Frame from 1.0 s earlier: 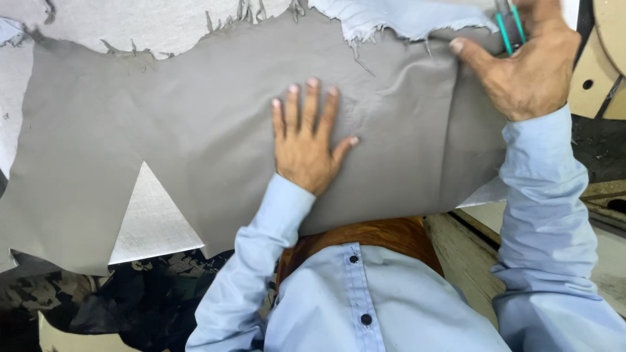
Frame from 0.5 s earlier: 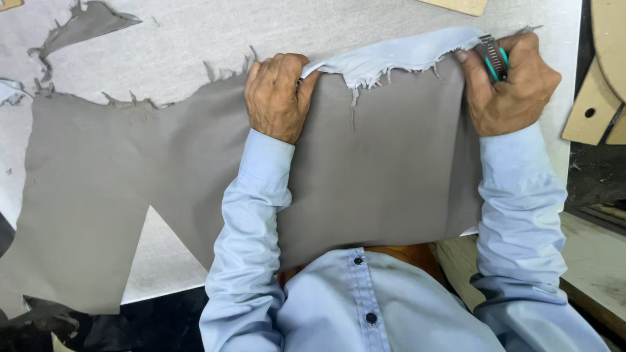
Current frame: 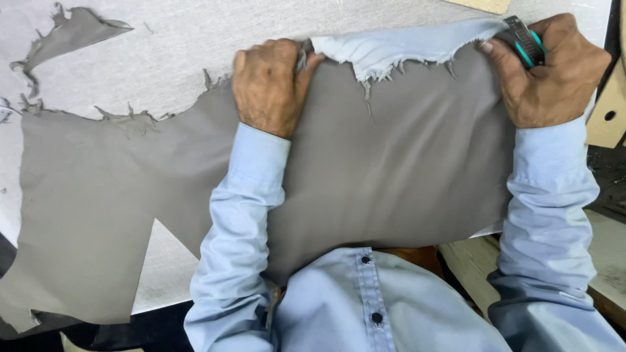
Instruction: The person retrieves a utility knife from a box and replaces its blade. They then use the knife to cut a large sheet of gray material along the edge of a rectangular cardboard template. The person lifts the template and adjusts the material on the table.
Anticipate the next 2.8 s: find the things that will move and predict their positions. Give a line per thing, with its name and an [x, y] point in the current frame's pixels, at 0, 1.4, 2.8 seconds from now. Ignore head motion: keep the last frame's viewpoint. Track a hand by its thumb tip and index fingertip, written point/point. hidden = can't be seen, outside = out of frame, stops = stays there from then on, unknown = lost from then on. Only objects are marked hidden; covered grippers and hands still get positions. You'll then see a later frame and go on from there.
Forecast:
large gray leather sheet: [342, 161] [308, 142] [337, 114]
teal utility knife: [525, 43] [516, 36] [521, 174]
left hand: [314, 55]/[287, 55] [505, 231]/[501, 140] unknown
right hand: [501, 60]/[531, 55] [521, 39]/[519, 37] [514, 161]/[534, 144]

